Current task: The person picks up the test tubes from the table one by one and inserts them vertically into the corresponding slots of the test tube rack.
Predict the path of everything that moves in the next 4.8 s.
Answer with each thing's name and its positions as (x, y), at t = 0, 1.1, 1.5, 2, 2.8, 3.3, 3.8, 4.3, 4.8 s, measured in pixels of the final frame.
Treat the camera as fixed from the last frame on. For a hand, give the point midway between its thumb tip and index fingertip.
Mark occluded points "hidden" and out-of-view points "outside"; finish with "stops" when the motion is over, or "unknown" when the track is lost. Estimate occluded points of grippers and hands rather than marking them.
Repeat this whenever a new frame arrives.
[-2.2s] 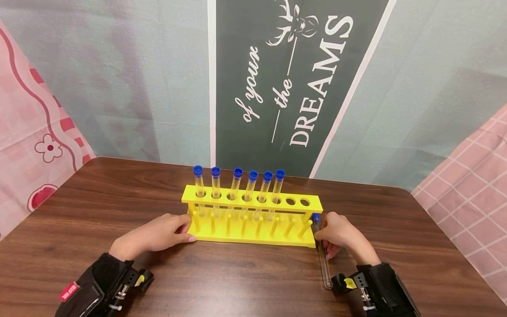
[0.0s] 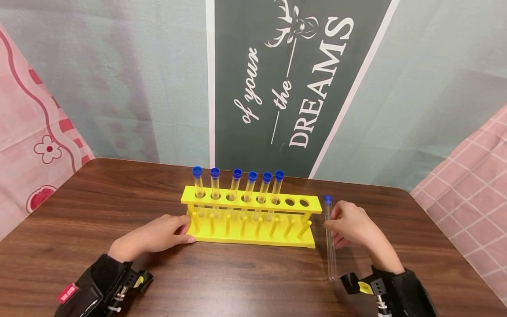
clear test tube with blue cap: (330, 239) (325, 239) (317, 239) (313, 237) (312, 240) (312, 240) (313, 239) (313, 235) (313, 233)
right hand: (335, 227) (332, 230) (324, 233) (321, 234) (319, 239) (320, 239) (320, 238) (320, 234) (319, 233)

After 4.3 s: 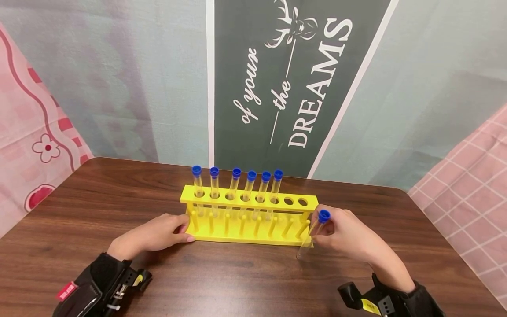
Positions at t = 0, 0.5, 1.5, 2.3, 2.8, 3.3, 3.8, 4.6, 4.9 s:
clear test tube with blue cap: (311, 236) (311, 234) (310, 226) (310, 213) (310, 204) (309, 192) (306, 182) (301, 180) (300, 183)
right hand: (318, 235) (317, 234) (314, 227) (315, 213) (316, 204) (314, 190) (314, 180) (309, 176) (308, 180)

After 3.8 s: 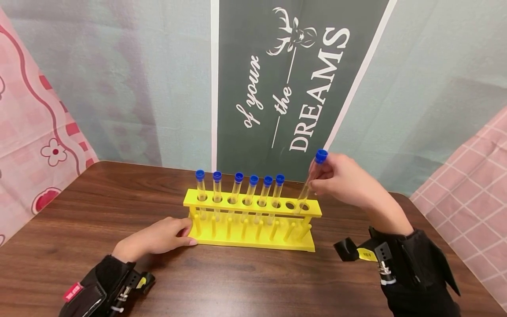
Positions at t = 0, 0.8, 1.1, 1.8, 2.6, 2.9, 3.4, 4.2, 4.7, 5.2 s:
clear test tube with blue cap: (307, 184) (303, 181) (301, 185) (297, 195) (293, 202) stops
right hand: (316, 182) (310, 178) (310, 181) (306, 193) (304, 201) (303, 201) (301, 202) (302, 203) (304, 204) (318, 204)

